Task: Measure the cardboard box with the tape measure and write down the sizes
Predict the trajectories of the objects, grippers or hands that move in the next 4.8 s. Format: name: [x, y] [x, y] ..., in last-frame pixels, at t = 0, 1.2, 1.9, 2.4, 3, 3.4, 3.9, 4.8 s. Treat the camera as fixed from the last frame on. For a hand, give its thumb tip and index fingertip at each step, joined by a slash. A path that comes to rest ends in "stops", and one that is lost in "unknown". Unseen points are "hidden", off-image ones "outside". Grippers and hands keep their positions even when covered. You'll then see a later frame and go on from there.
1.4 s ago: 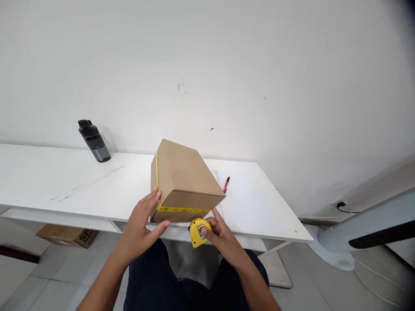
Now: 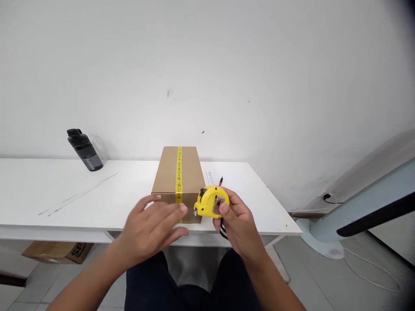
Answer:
cardboard box with yellow tape: [179, 181] [179, 181] [179, 181] [175, 176] [171, 158] stops
yellow tape measure: [211, 202] [220, 181] [219, 228] [207, 211] [191, 191] [189, 199] stops
red and black pen: [220, 181] [220, 181] [220, 181] [220, 181] [220, 181] [215, 176] [213, 163] [216, 172]
left hand: [179, 221]/[182, 212] [153, 203]/[156, 189] [189, 239]/[192, 238] [198, 218]/[200, 200] [196, 200]/[196, 190] [219, 203]/[215, 193] [220, 210]/[213, 200] [219, 209]/[213, 201]
right hand: [219, 204]/[214, 191] [226, 184]/[225, 171] [230, 234]/[226, 213] [213, 202]/[209, 200] [220, 181]/[212, 176] [231, 180]/[226, 182] [230, 164]/[225, 174] [214, 185]/[216, 188]

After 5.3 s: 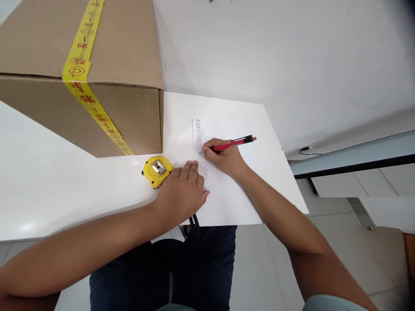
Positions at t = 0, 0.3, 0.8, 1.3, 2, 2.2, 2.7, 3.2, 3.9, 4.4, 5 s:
cardboard box with yellow tape: [88, 73] [88, 73] [88, 73] [88, 73] [88, 73] [88, 73] [88, 73] [77, 93] [133, 153] [166, 197] [166, 197]
yellow tape measure: [158, 171] [158, 171] [158, 171] [158, 171] [158, 171] [158, 171] [158, 171] [152, 174] [266, 209] hidden hidden
red and black pen: [230, 144] [230, 145] [232, 142] [232, 144] [231, 143] [232, 146] [212, 153] [208, 148] [208, 148] hidden hidden
left hand: [206, 189]/[198, 173] [205, 189]/[197, 173] [205, 189]/[197, 173] [205, 190]/[197, 173] [205, 190]/[197, 174] [205, 192]/[197, 175] [205, 199]/[199, 178] [113, 106]/[61, 62] [111, 214]/[65, 133] unknown
right hand: [203, 149]/[204, 154] [203, 149]/[205, 154] [205, 149]/[207, 154] [206, 149]/[208, 156] [207, 150]/[210, 156] [207, 149]/[210, 156] [210, 141]/[205, 134] [164, 171]/[165, 147] [323, 235]/[254, 186] unknown

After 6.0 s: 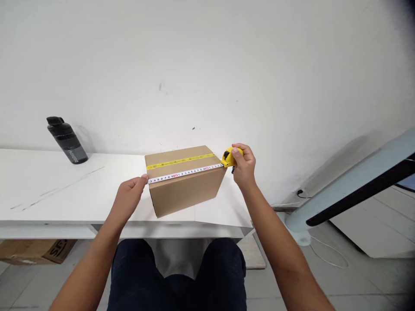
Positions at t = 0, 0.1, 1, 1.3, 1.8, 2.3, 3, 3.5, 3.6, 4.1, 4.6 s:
yellow tape measure: [231, 157] [231, 157] [240, 154] [235, 155] [234, 156] [223, 151] [230, 153] [235, 152] [236, 151] [198, 166] [236, 165]
left hand: [147, 173]/[136, 192] [149, 175]/[138, 193] [153, 168]/[158, 167] [145, 168]/[159, 168] [140, 174]/[157, 170] [147, 177]/[157, 172] [148, 176]/[156, 169] [143, 176]/[153, 170] [145, 176]/[154, 170] [158, 178]/[161, 169] [171, 182]/[162, 169]
right hand: [233, 148]/[231, 145] [229, 148]/[232, 148] [240, 147]/[241, 145] [233, 150]/[235, 147] [230, 149]/[231, 147] [220, 145]/[221, 144] [229, 146]/[230, 144] [234, 143]/[235, 141] [235, 146]/[237, 143] [196, 161]/[194, 153] [232, 152]/[231, 152]

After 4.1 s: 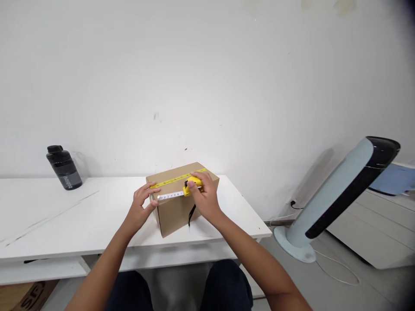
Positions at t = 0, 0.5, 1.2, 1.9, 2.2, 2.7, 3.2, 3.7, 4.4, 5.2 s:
cardboard box with yellow tape: [180, 196] [183, 195] [153, 209] stops
yellow tape measure: [193, 186] [228, 183] [209, 239] [200, 255] [176, 243] [199, 210] [192, 213] [189, 213] [194, 219] [179, 265]
left hand: [157, 199]/[160, 191] [169, 203]/[160, 190] [123, 186]/[120, 183] [109, 226]/[133, 205] [164, 265]/[169, 255] [117, 216]/[121, 212] [110, 220]/[115, 212] [119, 227]/[122, 211] [119, 226]/[122, 220] [129, 234]/[129, 220]
right hand: [190, 181]/[189, 175] [222, 171]/[222, 171] [199, 228]/[186, 215] [203, 243]/[191, 235] [186, 234]/[174, 226] [197, 205]/[199, 197] [189, 210]/[191, 201] [186, 210]/[187, 201] [193, 218]/[196, 206] [170, 243]/[174, 222]

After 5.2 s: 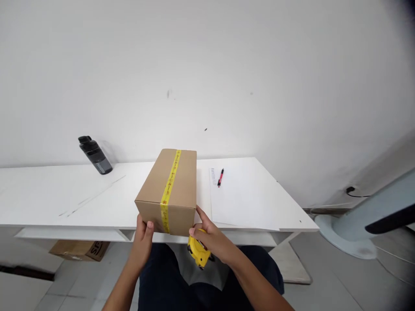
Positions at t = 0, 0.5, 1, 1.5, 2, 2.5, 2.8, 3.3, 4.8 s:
cardboard box with yellow tape: [169, 191] [176, 189] [176, 185] [176, 185] [179, 188] [158, 188] [161, 188] [169, 187] [169, 189]
yellow tape measure: [199, 249] [192, 258] [191, 203] [177, 207] [224, 214] [189, 234] [188, 240] [190, 239] [197, 228]
left hand: [148, 216]/[149, 203] [175, 211]/[181, 199] [174, 223]/[168, 201] [168, 222]/[163, 213] [165, 212]/[160, 191] [153, 231]/[150, 219] [152, 227]/[149, 220] [152, 231]/[150, 217] [186, 247]/[183, 229]
right hand: [189, 229]/[192, 206] [185, 225]/[176, 241] [185, 213]/[186, 184] [173, 214]/[169, 191] [222, 205]/[228, 193] [180, 219]/[189, 194] [178, 228]/[192, 198] [180, 226]/[199, 198] [194, 231]/[192, 208]

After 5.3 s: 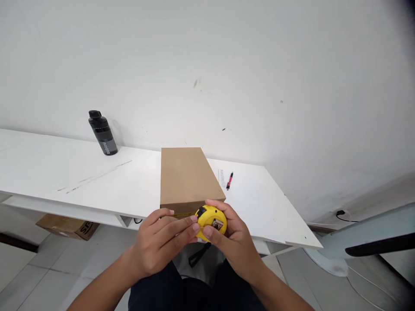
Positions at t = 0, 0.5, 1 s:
yellow tape measure: [211, 223] [247, 176] [243, 186]
left hand: [192, 235]/[200, 228] [155, 197]/[164, 194] [156, 204]/[165, 195]
right hand: [202, 227]/[202, 204] [242, 181]/[250, 161] [243, 188]/[247, 175]

